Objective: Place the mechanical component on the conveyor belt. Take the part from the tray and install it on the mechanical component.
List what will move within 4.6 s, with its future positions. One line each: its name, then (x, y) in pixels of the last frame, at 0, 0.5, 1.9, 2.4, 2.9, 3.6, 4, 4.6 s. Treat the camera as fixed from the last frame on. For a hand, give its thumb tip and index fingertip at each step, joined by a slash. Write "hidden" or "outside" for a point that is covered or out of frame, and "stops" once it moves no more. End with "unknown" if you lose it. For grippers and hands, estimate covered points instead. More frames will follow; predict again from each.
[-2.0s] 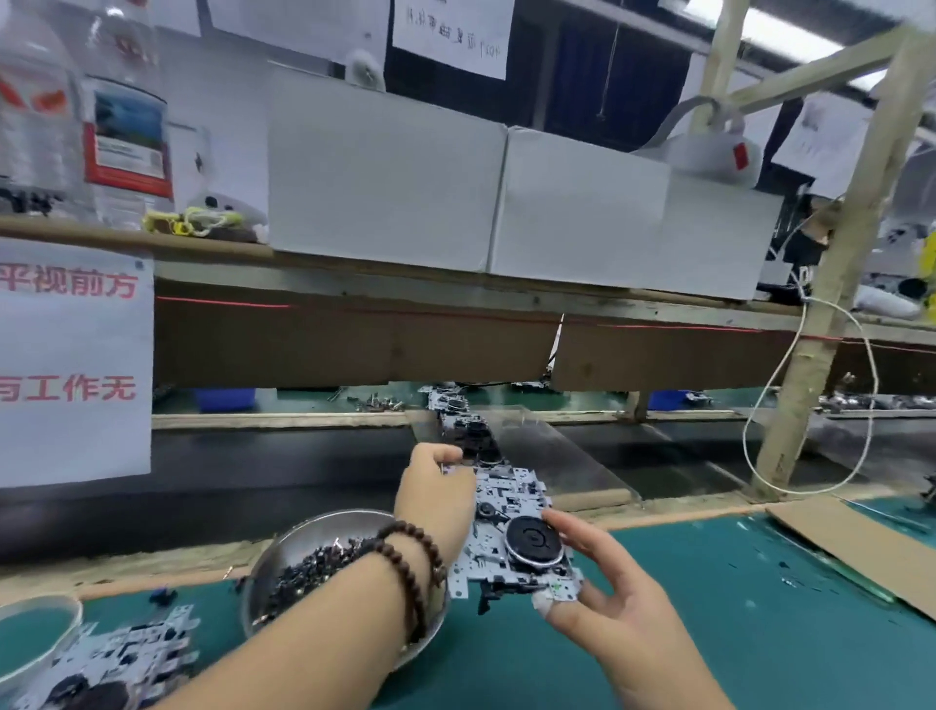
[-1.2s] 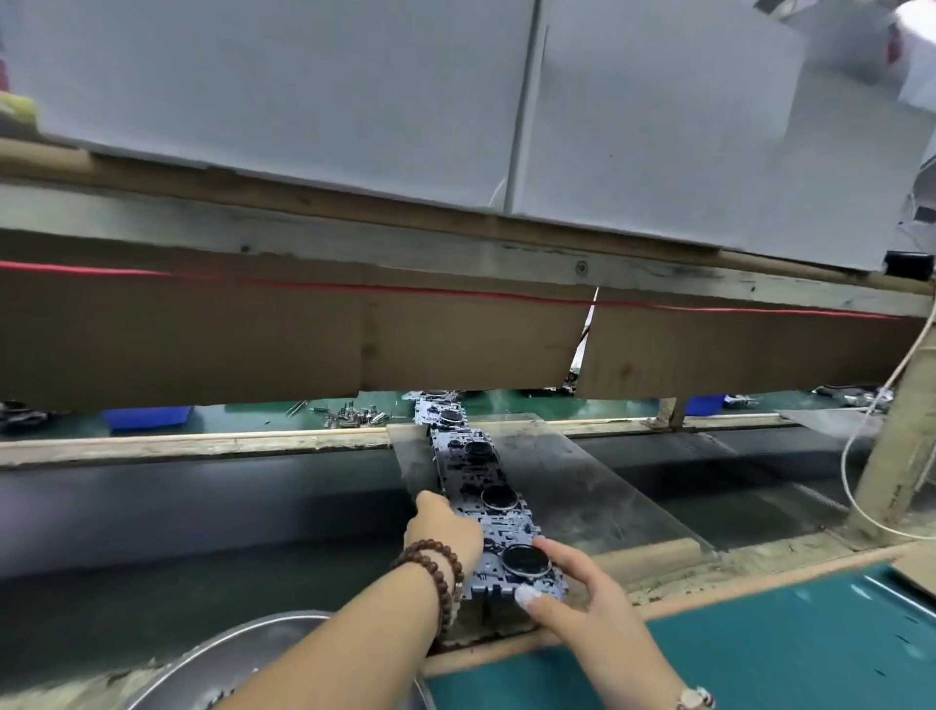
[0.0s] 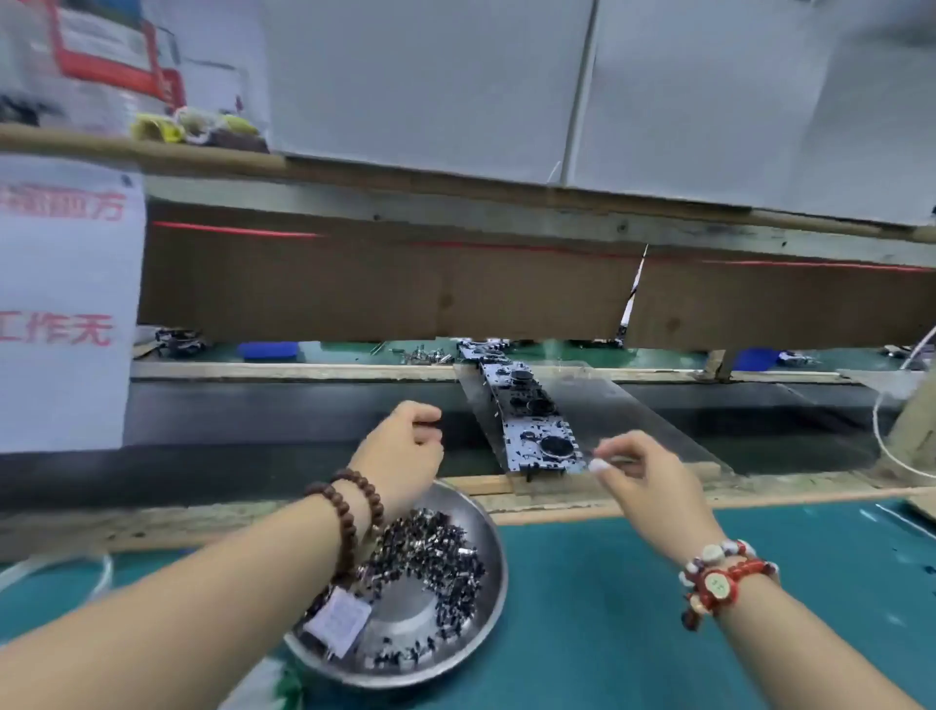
left hand: (432, 435)/(442, 408) outside/(201, 678) outside unknown
right hand: (590, 462)/(592, 457) outside (357, 687)/(317, 645) unknown

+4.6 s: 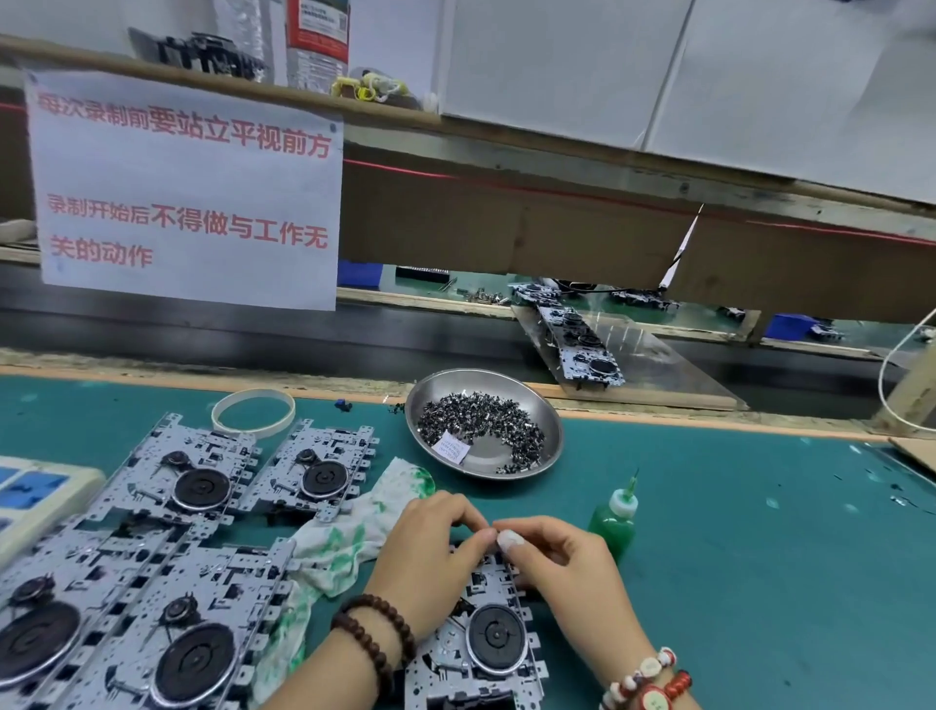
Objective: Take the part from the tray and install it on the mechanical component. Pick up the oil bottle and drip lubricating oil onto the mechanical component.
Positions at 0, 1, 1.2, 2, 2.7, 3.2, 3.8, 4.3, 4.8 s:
green oil bottle with needle tip: (611, 530) (611, 530) (611, 530) (611, 530) (611, 530) (611, 530) (611, 536) (613, 500) (601, 517)
tiny black and metal part: (493, 531) (493, 548) (493, 547) (492, 551) (494, 551) (496, 551) hidden hidden hidden
left hand: (498, 517)/(489, 535) (495, 530)/(493, 540) (494, 534)/(493, 545) (491, 533)/(490, 543) (491, 534)/(493, 543) (486, 547)/(504, 554) (465, 526)/(467, 541) (467, 537)/(463, 556) (468, 535)/(461, 560)
right hand: (495, 539)/(487, 534) (491, 555)/(497, 560) (490, 557)/(494, 561) (490, 560)/(493, 558) (494, 563)/(490, 545) (491, 556)/(494, 538) (578, 547)/(595, 505) (609, 506)/(609, 480) (602, 507)/(583, 503)

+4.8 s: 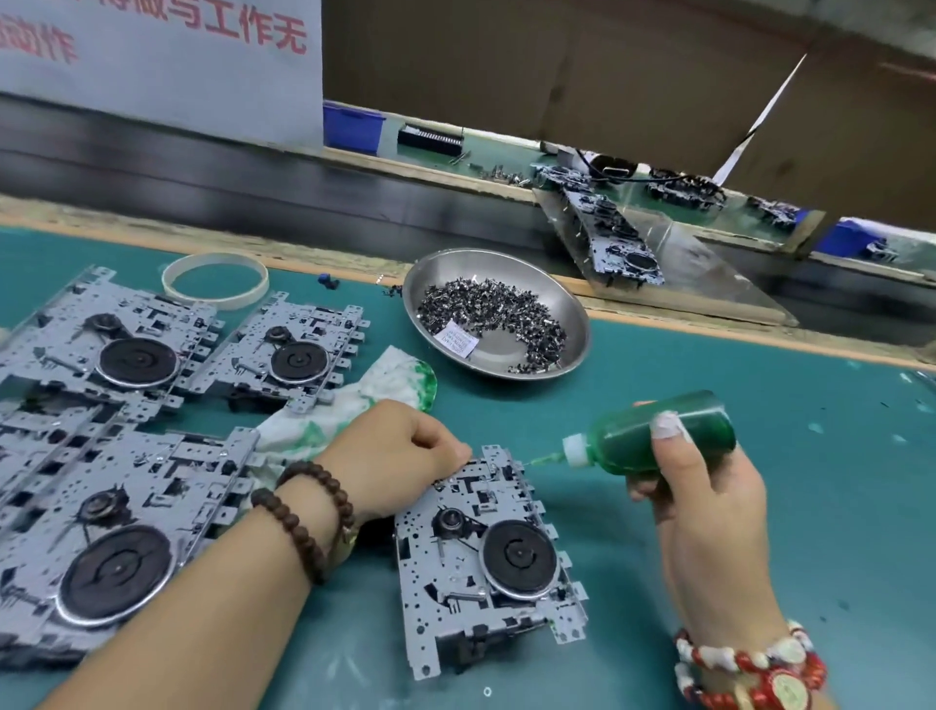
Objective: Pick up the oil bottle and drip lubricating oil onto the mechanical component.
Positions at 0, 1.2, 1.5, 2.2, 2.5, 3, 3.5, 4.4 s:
right hand: (663, 422)/(629, 415) (647, 433)/(630, 429) (645, 433)/(629, 431) (646, 433)/(638, 434) (646, 433)/(635, 433) (648, 432)/(635, 434) (647, 429)/(635, 434) (661, 421)/(651, 432)

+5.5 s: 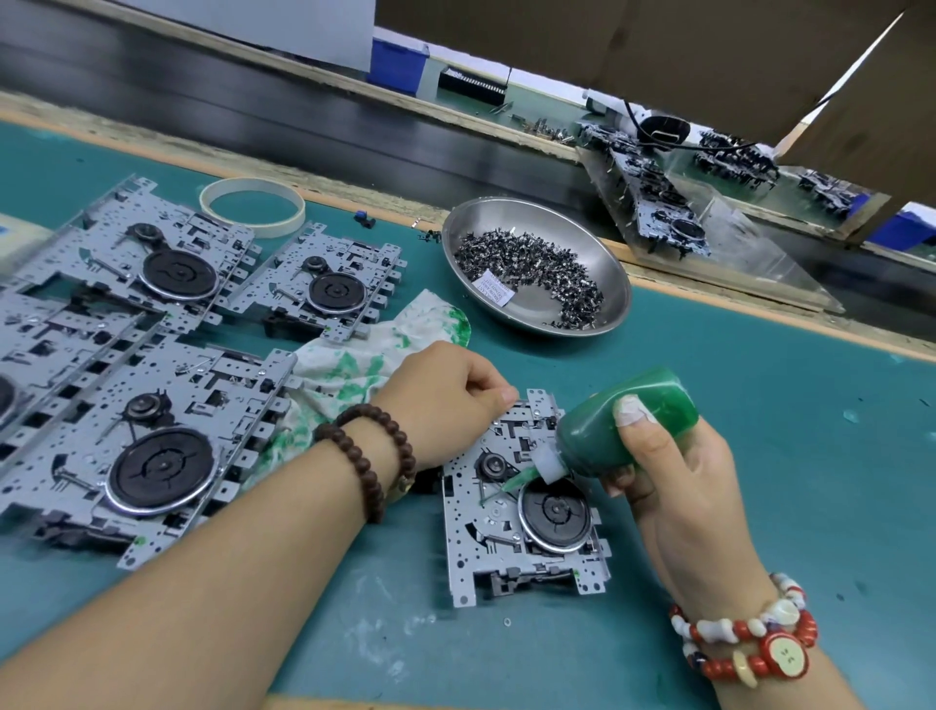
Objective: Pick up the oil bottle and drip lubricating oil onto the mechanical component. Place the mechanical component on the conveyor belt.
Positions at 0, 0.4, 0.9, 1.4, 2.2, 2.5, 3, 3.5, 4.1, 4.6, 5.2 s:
grey metal cassette mechanism with black flywheel: (521, 501) (521, 499) (520, 500) (516, 474) (594, 288) (725, 287) (792, 252) (760, 256) (755, 249) (753, 243) (704, 212)
green oil bottle with needle tip: (622, 425) (622, 425) (648, 413) (705, 395) (655, 434) stops
left hand: (519, 385)/(515, 411) (520, 383)/(516, 408) (521, 386)/(518, 408) (520, 382)/(527, 408) (620, 173)/(627, 208) (738, 185)/(726, 211) (754, 198)/(750, 202) (738, 248)/(748, 250) (750, 253)/(728, 261) (756, 238)/(758, 248) (737, 236)/(754, 236)
right hand: (618, 416)/(596, 413) (615, 412)/(593, 415) (639, 400)/(620, 399) (743, 401)/(632, 393) (702, 420)/(710, 359) (788, 300)/(738, 299) (824, 268)/(811, 265) (781, 270)/(777, 277) (772, 279)/(773, 277) (776, 286)/(771, 279) (727, 225)/(731, 224)

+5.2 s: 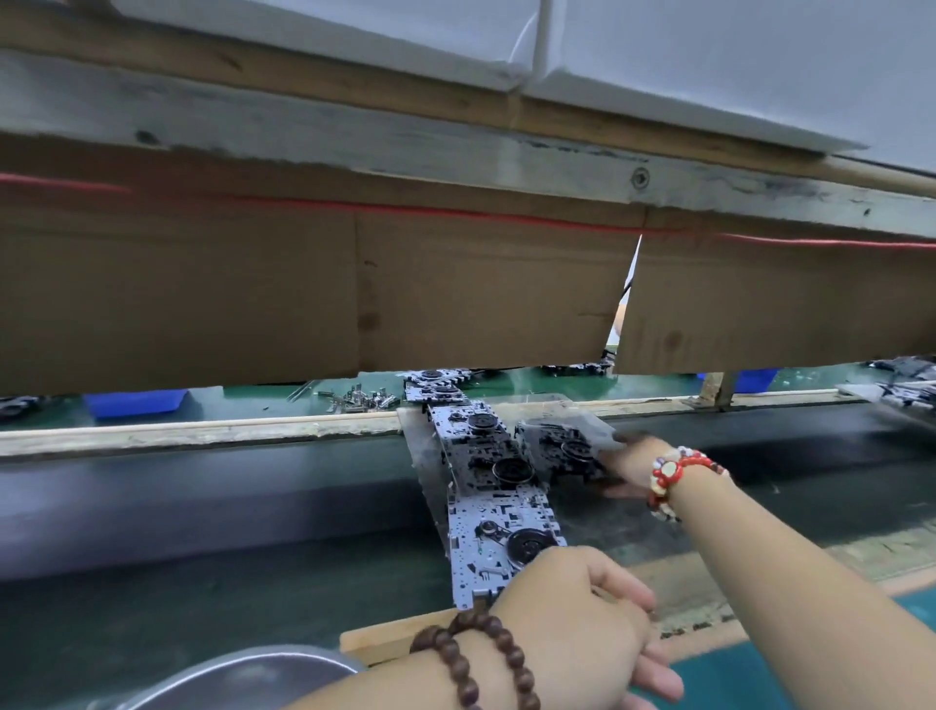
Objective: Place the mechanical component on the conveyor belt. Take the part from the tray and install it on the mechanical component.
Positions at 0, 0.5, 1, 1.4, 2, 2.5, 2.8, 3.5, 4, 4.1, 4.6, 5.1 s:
grey metal cassette mechanism with black flywheel: (563, 448) (559, 450) (548, 415) stops
left hand: (617, 575)/(643, 576) (617, 588)/(650, 599) (577, 588)/(614, 592) (530, 674)/outside unknown
right hand: (596, 463)/(600, 451) (580, 472)/(588, 491) (556, 454)/(561, 480) (605, 576)/(634, 620) unknown

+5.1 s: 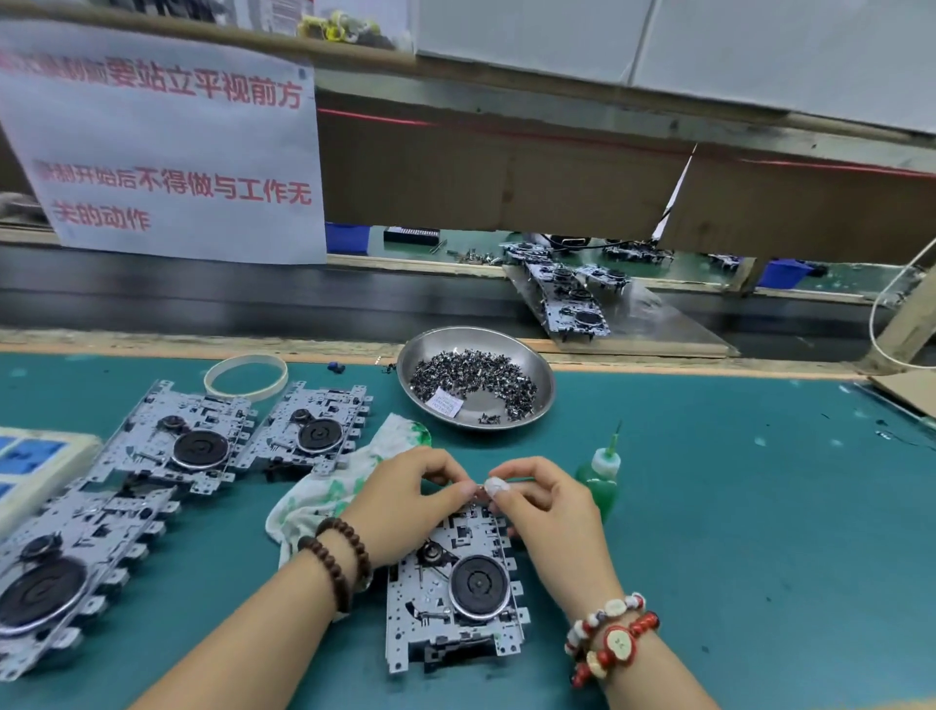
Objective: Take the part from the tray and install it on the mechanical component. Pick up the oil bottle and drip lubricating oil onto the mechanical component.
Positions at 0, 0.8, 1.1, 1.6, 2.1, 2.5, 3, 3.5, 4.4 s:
grey metal cassette mechanism with black flywheel: (455, 577) (438, 560) (442, 558) (445, 560) (447, 557) (444, 560) (455, 566) (448, 572) (436, 535)
green oil bottle with needle tip: (597, 486) (597, 486) (597, 486) (597, 486) (597, 486) (597, 486) (597, 486) (597, 486) (580, 442)
tiny black and metal part: (481, 489) (475, 503) (477, 503) (478, 504) (479, 505) (479, 506) (480, 513) hidden hidden
left hand: (479, 481)/(476, 492) (472, 494)/(473, 494) (473, 497)/(476, 502) (476, 501)/(475, 504) (477, 502)/(476, 505) (476, 502)/(475, 505) (473, 507)/(490, 516) (454, 481)/(457, 478) (450, 483)/(453, 499)
right hand: (484, 482)/(488, 482) (480, 511)/(474, 512) (480, 510)/(477, 513) (479, 509)/(475, 511) (476, 513)/(476, 508) (478, 510)/(477, 507) (482, 508)/(483, 489) (592, 506)/(631, 479) (593, 457)/(578, 424)

